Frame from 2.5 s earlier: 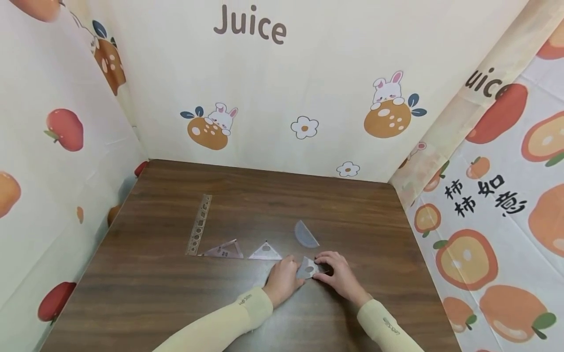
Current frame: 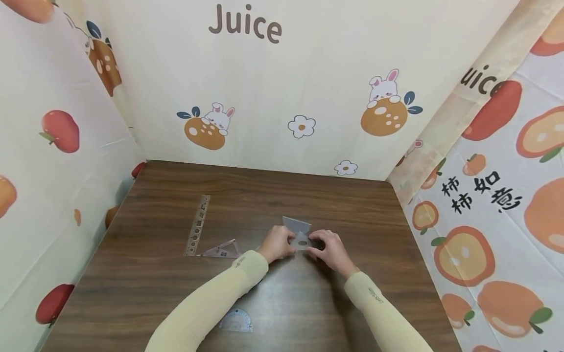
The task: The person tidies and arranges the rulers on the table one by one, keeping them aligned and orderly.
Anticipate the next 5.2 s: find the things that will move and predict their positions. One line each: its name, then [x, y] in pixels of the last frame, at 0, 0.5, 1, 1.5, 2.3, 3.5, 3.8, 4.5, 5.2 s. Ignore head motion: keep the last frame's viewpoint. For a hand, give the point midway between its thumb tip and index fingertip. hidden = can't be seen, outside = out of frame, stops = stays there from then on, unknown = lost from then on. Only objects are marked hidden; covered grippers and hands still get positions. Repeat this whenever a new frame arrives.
left hand: [295, 249] [299, 250] [299, 253] [298, 255] [297, 255] [297, 255] [296, 253] [291, 233] [284, 226]
right hand: [308, 246] [309, 249] [309, 252] [309, 254] [308, 255] [308, 254] [309, 251] [311, 236] [303, 225]

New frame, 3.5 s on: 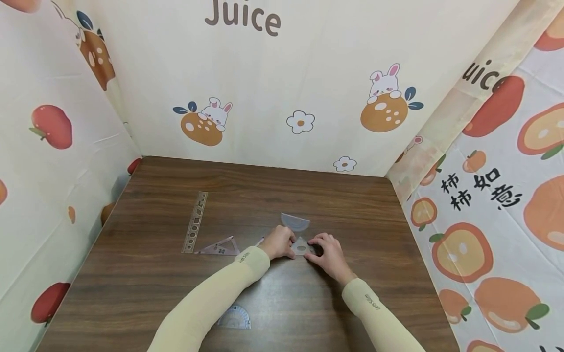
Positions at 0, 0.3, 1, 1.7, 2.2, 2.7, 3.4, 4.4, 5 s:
grey-purple protractor: [294, 223] [294, 223] [296, 224] [292, 222] [289, 221] [287, 221] [287, 214] [280, 215] [281, 227]
left hand: [296, 252] [295, 250] [290, 230] [283, 224] [278, 223] [274, 227] [276, 213] [274, 208] [282, 212]
right hand: [307, 252] [308, 248] [310, 233] [301, 223] [291, 225] [289, 225] [288, 218] [289, 212] [290, 212]

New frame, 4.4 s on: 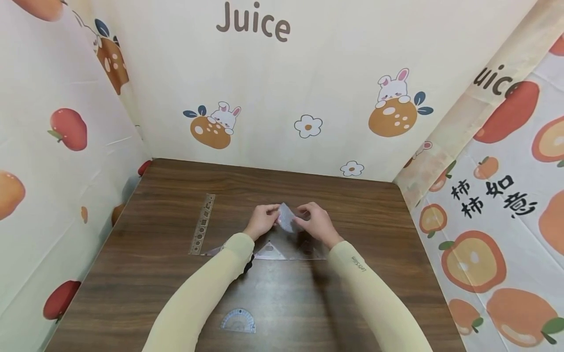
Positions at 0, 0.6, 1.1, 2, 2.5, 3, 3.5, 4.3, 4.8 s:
grey-purple protractor: [286, 218] [288, 230] [291, 228] [308, 213] [327, 218] [339, 234] [345, 246] stops
left hand: [280, 211] [288, 216] [294, 211] [305, 217] [323, 223] [334, 238] [340, 250] [338, 256] [337, 256]
right hand: [296, 216] [297, 215] [301, 215] [319, 211] [334, 220] [347, 236] [353, 248] [351, 253] [350, 253]

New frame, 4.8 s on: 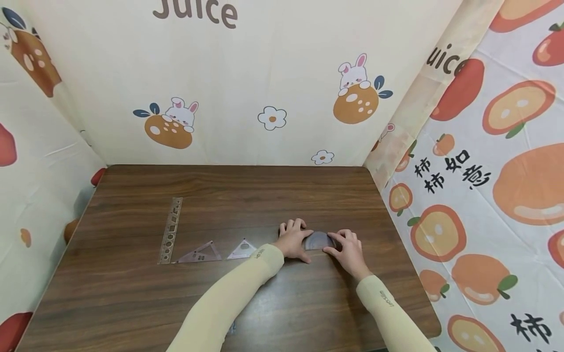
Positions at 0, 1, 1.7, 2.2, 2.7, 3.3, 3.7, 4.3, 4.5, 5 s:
left hand: [313, 248] [313, 248] [310, 241] [289, 234] [255, 242] [216, 283] [206, 321] [208, 331] [208, 329] [209, 323]
right hand: [326, 243] [326, 243] [325, 239] [307, 237] [279, 247] [244, 278] [231, 300] [220, 324] [220, 325] [221, 318]

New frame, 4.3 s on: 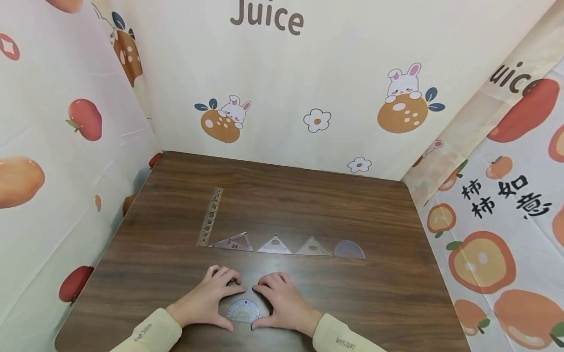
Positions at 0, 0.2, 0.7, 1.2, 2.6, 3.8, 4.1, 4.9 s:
clear blue protractor: [243, 311] [244, 311] [245, 304] [249, 297] [310, 248] [368, 236] [376, 238] [386, 249]
left hand: [240, 315] [241, 313] [241, 308] [244, 299] [306, 251] [364, 237] [372, 240] [381, 256]
right hand: [251, 310] [251, 311] [252, 306] [256, 299] [321, 252] [378, 240] [388, 243] [399, 254]

